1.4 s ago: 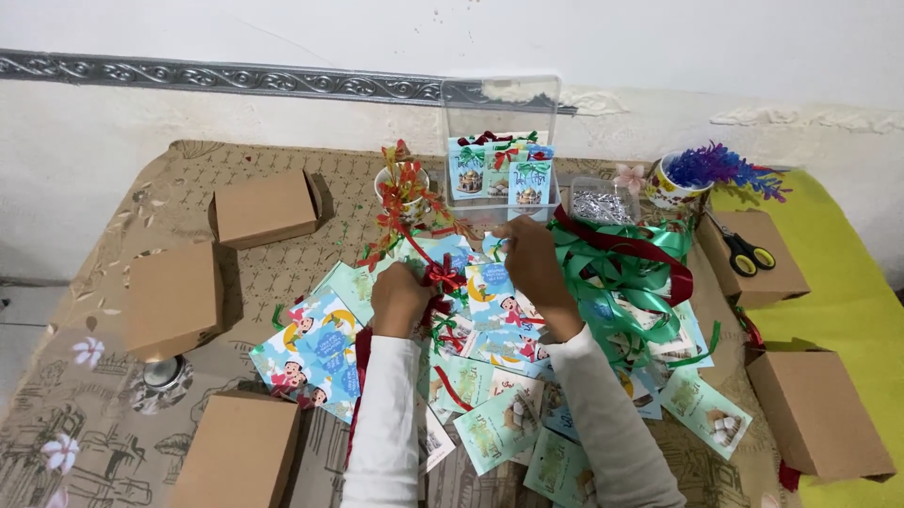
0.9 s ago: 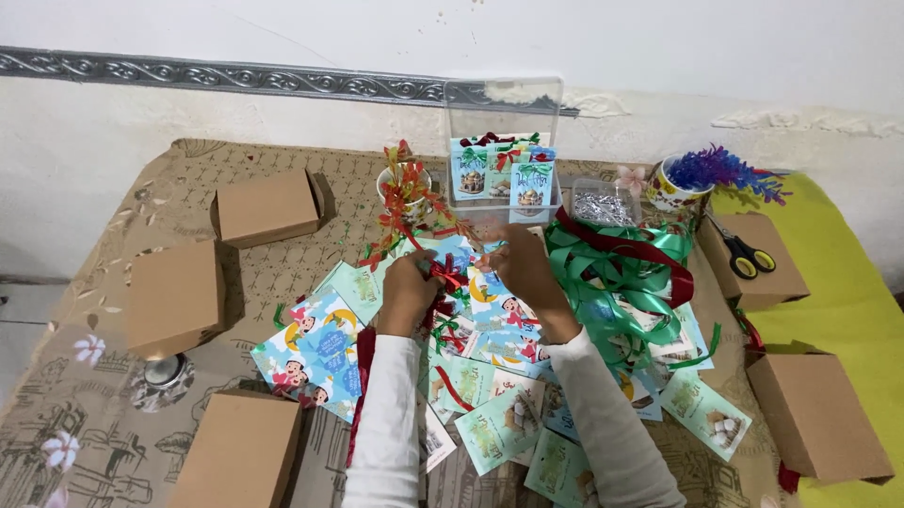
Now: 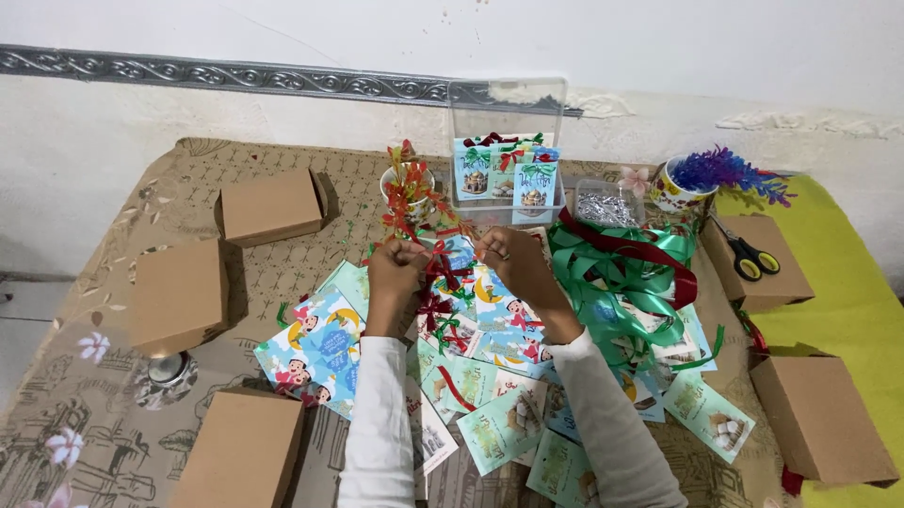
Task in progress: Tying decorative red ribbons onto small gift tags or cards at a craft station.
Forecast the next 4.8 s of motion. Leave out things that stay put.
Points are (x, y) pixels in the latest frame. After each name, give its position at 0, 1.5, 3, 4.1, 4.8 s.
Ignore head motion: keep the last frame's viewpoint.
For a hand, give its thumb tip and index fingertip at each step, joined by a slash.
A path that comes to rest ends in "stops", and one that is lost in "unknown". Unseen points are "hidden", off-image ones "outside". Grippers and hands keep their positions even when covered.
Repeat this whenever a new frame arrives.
dark red ribbon bow: (436, 262) (441, 233) (472, 225) (477, 233) (475, 233)
left hand: (424, 257)/(423, 250) (443, 243)/(437, 232) (477, 229)/(461, 214) (463, 241)/(457, 234) (465, 241)/(455, 235)
right hand: (481, 253)/(477, 251) (484, 244)/(478, 245) (478, 237)/(489, 207) (493, 241)/(466, 206) (485, 237)/(471, 225)

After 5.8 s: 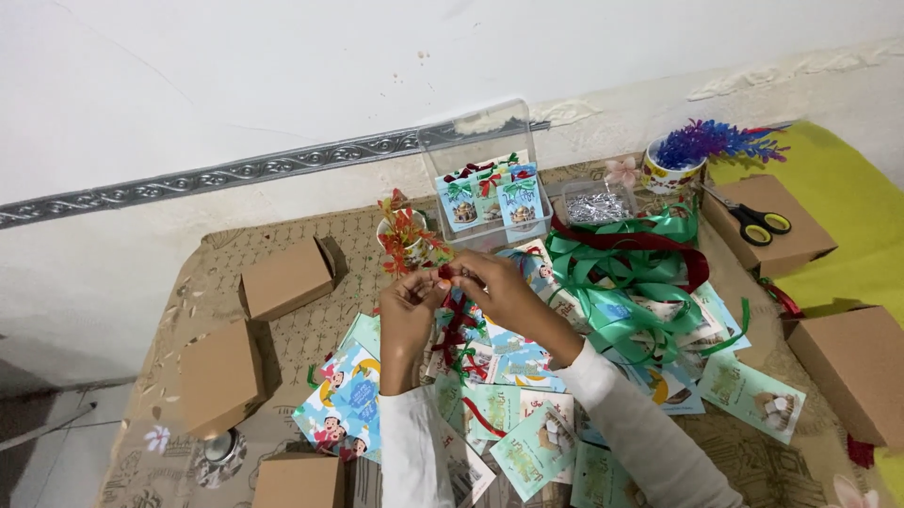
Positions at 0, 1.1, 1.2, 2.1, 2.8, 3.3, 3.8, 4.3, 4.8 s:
dark red ribbon bow: (446, 272) (438, 273) (440, 273) (436, 275) (458, 288) (456, 288) (449, 283) (451, 276) (487, 243)
left hand: (452, 280)/(450, 275) (442, 282)/(442, 279) (445, 282)/(444, 279) (441, 282)/(440, 278) (463, 296)/(463, 292) (456, 296)/(458, 295) (451, 294)/(453, 291) (448, 291)/(452, 284) (479, 301)/(470, 295)
right hand: (456, 274)/(450, 278) (456, 283)/(437, 265) (456, 278)/(440, 267) (451, 283)/(448, 284) (471, 289)/(464, 293) (467, 296)/(460, 296) (460, 285)/(457, 292) (463, 286)/(450, 284) (493, 252)/(490, 249)

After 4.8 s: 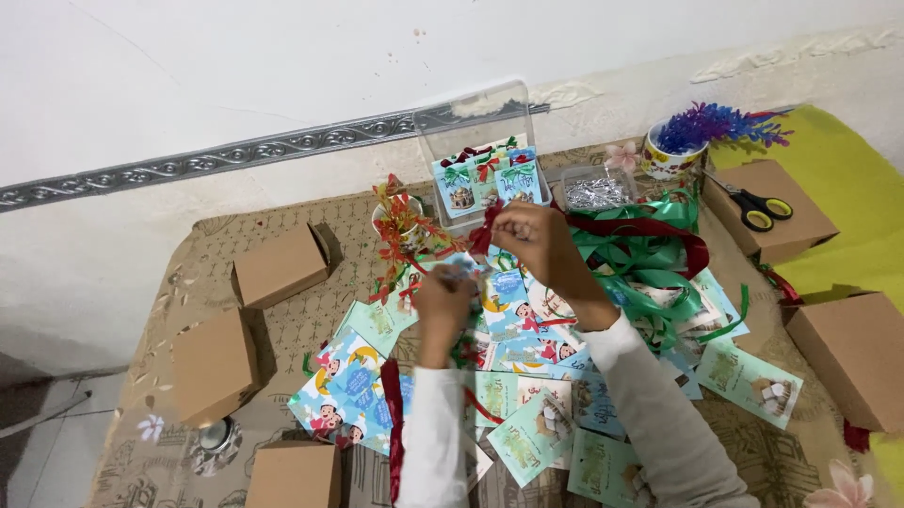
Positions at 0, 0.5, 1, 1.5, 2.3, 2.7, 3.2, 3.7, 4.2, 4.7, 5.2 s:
dark red ribbon bow: (486, 229) (498, 215) (505, 212) (507, 212) (504, 209) (495, 217) (485, 228) (476, 242) (494, 227) (487, 227) (488, 222)
blue cartoon gift envelope: (508, 303) (508, 303) (508, 303) (529, 295) (477, 265) (474, 259) (462, 259) (450, 254) (430, 264) (419, 269) (417, 271)
left hand: (477, 288)/(468, 282) (497, 301)/(479, 274) (475, 265)/(474, 266) (531, 299)/(503, 290) (471, 251)/(455, 260) (471, 257)/(451, 260) (467, 253)/(447, 234) (456, 256)/(442, 234) (443, 249)/(415, 225) (470, 243)/(470, 235) (472, 244)/(473, 239)
right hand: (492, 238)/(489, 234) (500, 223)/(502, 224) (503, 224)/(501, 217) (509, 222)/(506, 214) (508, 219)/(498, 214) (483, 228)/(491, 226) (484, 232)/(493, 237) (476, 243)/(476, 231) (483, 228)/(485, 237) (477, 233)/(484, 245) (477, 235)/(486, 236)

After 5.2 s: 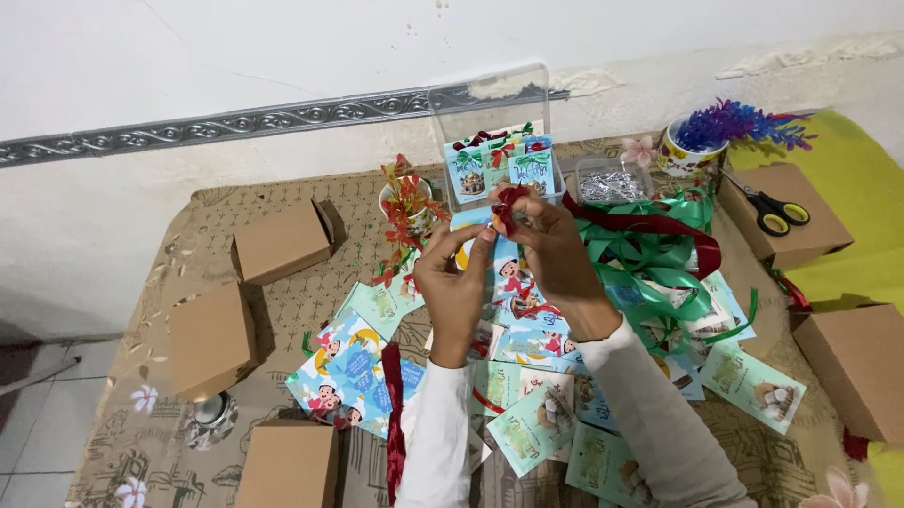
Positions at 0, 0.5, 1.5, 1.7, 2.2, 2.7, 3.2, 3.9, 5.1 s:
dark red ribbon bow: (506, 209) (504, 211) (495, 223) (497, 223) (505, 239) (514, 237) (512, 235) (506, 237) (504, 236)
blue cartoon gift envelope: (493, 258) (499, 264) (493, 264) (495, 264) (495, 261) (493, 249) (487, 243) (482, 242) (487, 231)
left hand: (488, 232)/(490, 226) (481, 233)/(495, 233) (474, 232)/(484, 239) (472, 229)/(483, 235) (474, 232)/(485, 235) (481, 236)/(490, 227) (480, 237)/(465, 213) stops
right hand: (493, 222)/(502, 224) (491, 219)/(497, 224) (491, 232)/(493, 194) (496, 252)/(487, 189) (492, 232)/(486, 227) (501, 224)/(504, 228) stops

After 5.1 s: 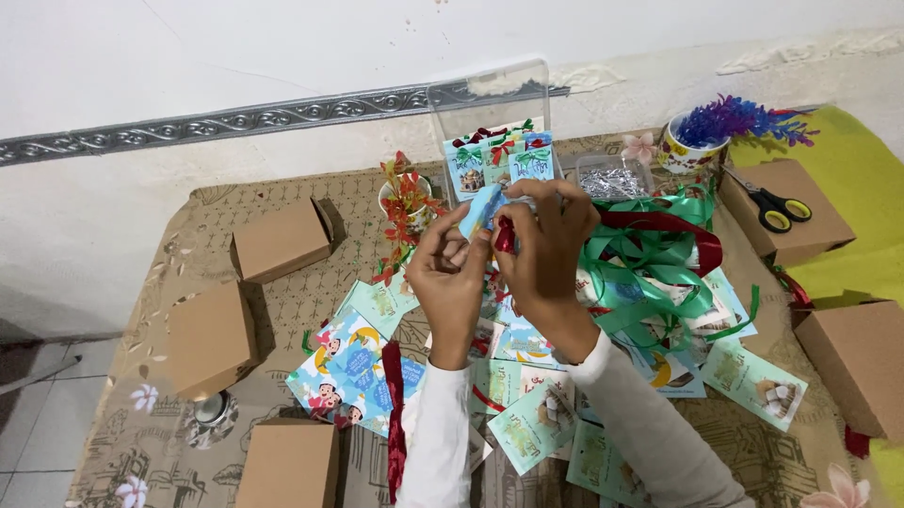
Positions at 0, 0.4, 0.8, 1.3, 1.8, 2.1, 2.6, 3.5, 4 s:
dark red ribbon bow: (504, 234) (502, 239) (508, 232) (509, 234) (504, 234) (493, 232) (482, 231) stops
blue cartoon gift envelope: (487, 229) (485, 226) (491, 233) (492, 238) (490, 238) (479, 241) (485, 250) (495, 254) (489, 247)
left hand: (483, 236)/(466, 209) (480, 236)/(462, 205) (483, 239)/(465, 207) (479, 240)/(463, 210) (483, 233)/(467, 202) (463, 232)/(448, 205) (457, 228)/(439, 204) (468, 233)/(470, 212) (477, 230)/(471, 220)
right hand: (501, 220)/(503, 223) (496, 223)/(495, 219) (499, 217)/(495, 211) (492, 229)/(493, 219) (497, 227)/(492, 217) (487, 238)/(485, 210) (493, 233)/(491, 206) (493, 222)/(503, 213) (490, 221)/(500, 195)

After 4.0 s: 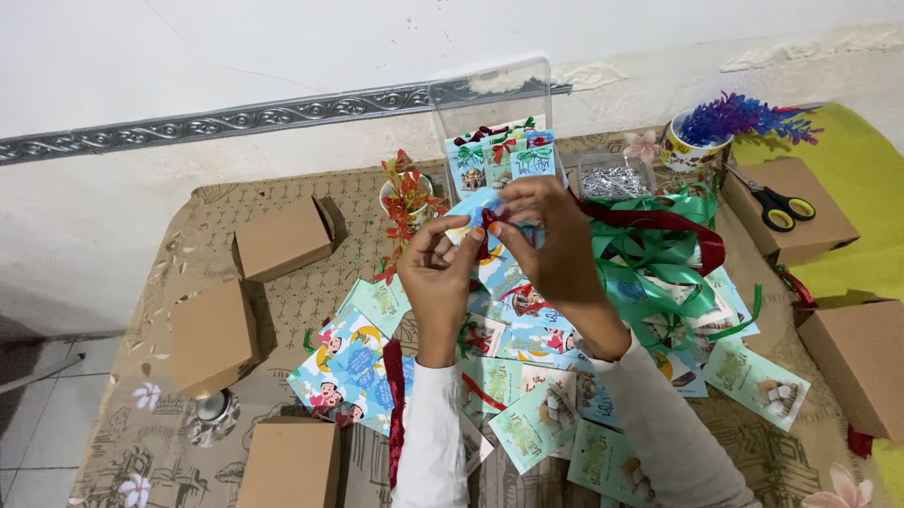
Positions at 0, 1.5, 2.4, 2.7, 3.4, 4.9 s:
blue cartoon gift envelope: (490, 247) (492, 248) (483, 239) (480, 242) (483, 233) (481, 224)
left hand: (478, 230)/(471, 220) (480, 227)/(456, 205) (471, 231)/(439, 199) (473, 231)/(440, 198) (476, 233)/(447, 203) (488, 232)/(464, 199)
right hand: (491, 221)/(501, 195) (504, 231)/(506, 224) (493, 231)/(500, 209) (489, 222)/(481, 208) (488, 226)/(492, 216) (499, 223)/(496, 215)

